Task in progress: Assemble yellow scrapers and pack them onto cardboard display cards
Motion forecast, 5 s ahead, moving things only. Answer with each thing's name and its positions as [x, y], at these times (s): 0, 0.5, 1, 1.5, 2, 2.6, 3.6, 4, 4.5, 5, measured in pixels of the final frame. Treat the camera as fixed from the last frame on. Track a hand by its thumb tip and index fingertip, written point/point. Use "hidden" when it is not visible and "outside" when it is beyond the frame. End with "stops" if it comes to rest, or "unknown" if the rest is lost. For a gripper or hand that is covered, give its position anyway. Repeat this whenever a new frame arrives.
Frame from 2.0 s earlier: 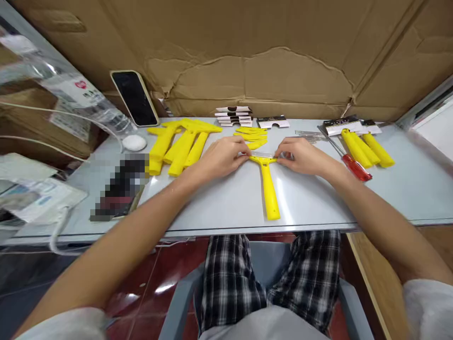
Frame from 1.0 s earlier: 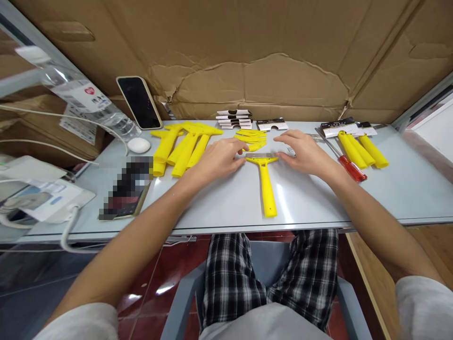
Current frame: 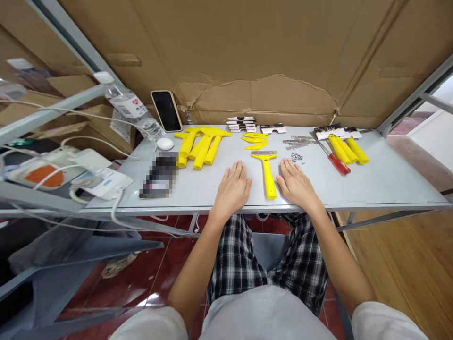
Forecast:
yellow blade cover plate: [256, 146] [256, 146] [256, 146] [256, 146] [256, 146] [255, 147] [261, 133] [267, 139] [262, 140] [263, 138]
left hand: [249, 179]/[244, 166] [252, 180]/[245, 167] [251, 180]/[246, 167] [251, 180]/[247, 167] [245, 151]/[246, 153] [244, 148]/[246, 147] [250, 137]/[248, 142] [264, 145]/[262, 143] [256, 135]/[254, 130] [259, 145]/[256, 136]
right hand: [277, 177]/[280, 163] [277, 178]/[279, 164] [276, 178]/[279, 164] [276, 178]/[279, 165] [282, 161]/[288, 169] [284, 140]/[281, 140] [272, 136]/[273, 127] [266, 131]/[267, 125] [259, 150]/[262, 142] [265, 142]/[271, 140]

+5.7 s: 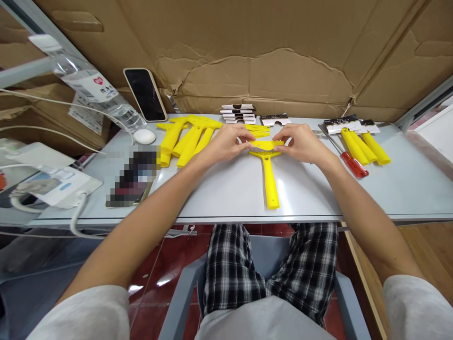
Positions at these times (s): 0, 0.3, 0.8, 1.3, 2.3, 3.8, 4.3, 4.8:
right hand: [274, 149]/[272, 142] [276, 149]/[272, 145] [280, 149]/[274, 146] [280, 150]/[273, 148] [279, 150]/[273, 148] [281, 149]/[273, 148] [280, 149]/[273, 149] [284, 147]/[273, 148]

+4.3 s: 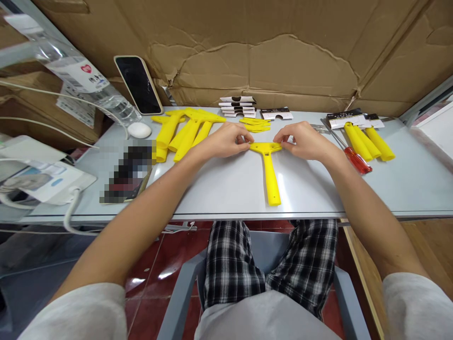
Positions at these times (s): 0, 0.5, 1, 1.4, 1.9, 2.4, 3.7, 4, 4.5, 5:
left hand: [247, 146]/[252, 145] [247, 147]/[252, 145] [248, 148]/[252, 145] [248, 147]/[252, 147] [247, 144]/[250, 139] [245, 159]/[244, 149] [247, 167]/[246, 150] stops
right hand: [280, 144]/[274, 144] [285, 142]/[273, 143] [283, 142]/[271, 140] [285, 142]/[271, 140] [286, 129]/[277, 121] [289, 168]/[284, 148] [277, 168]/[281, 151] stops

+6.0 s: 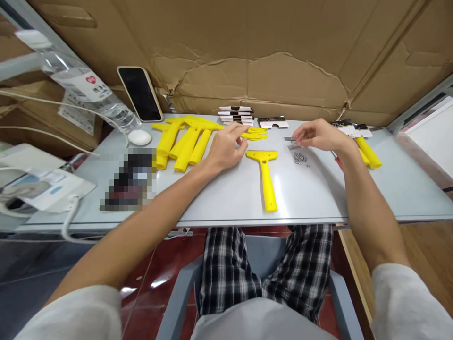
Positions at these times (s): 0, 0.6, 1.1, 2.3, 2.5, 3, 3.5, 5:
left hand: [242, 136]/[250, 125] [239, 140]/[248, 133] [240, 147]/[249, 142] [244, 156]/[254, 148] stops
right hand: [292, 141]/[293, 138] [294, 151]/[293, 146] [300, 152]/[295, 149] [266, 149]/[268, 149] [264, 151]/[263, 152] [263, 148]/[258, 152] [268, 147]/[260, 153] [264, 150]/[255, 153]

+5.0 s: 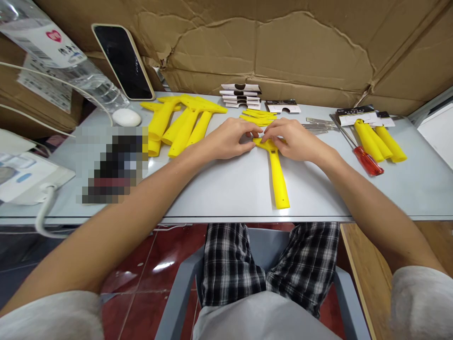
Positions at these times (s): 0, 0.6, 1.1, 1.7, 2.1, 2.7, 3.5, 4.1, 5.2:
left hand: [252, 144]/[263, 136] [252, 145]/[264, 136] [251, 144]/[262, 135] [252, 144]/[260, 135] [247, 143]/[258, 135] [249, 144]/[259, 135] [251, 154]/[252, 143] [249, 169]/[248, 151] [250, 171]/[246, 151]
right hand: [274, 139]/[262, 143] [274, 138]/[260, 139] [282, 127]/[273, 122] [291, 130]/[283, 134] [292, 130]/[284, 133] [292, 131]/[282, 133] [291, 170]/[292, 151] [289, 177]/[284, 158] [281, 177]/[284, 155]

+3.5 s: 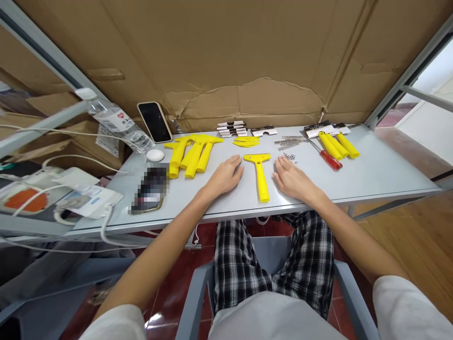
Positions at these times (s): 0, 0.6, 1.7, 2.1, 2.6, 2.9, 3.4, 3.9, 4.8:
yellow scraper handle: [260, 177] [260, 177] [260, 177] [260, 177] [260, 177] [260, 180] [253, 180] [251, 170] [250, 165]
left hand: [242, 168]/[243, 160] [242, 179]/[241, 166] [243, 180]/[239, 167] [249, 184]/[240, 166] [249, 172]/[243, 165] [264, 165]/[253, 155] [257, 171]/[252, 153] [254, 170]/[253, 156] [249, 169]/[253, 157]
right hand: [273, 174]/[275, 161] [272, 180]/[269, 167] [266, 181]/[269, 166] [266, 181]/[269, 166] [267, 181]/[269, 166] [267, 182]/[268, 166] [265, 182]/[267, 167] [266, 182]/[267, 166] [288, 165]/[283, 162]

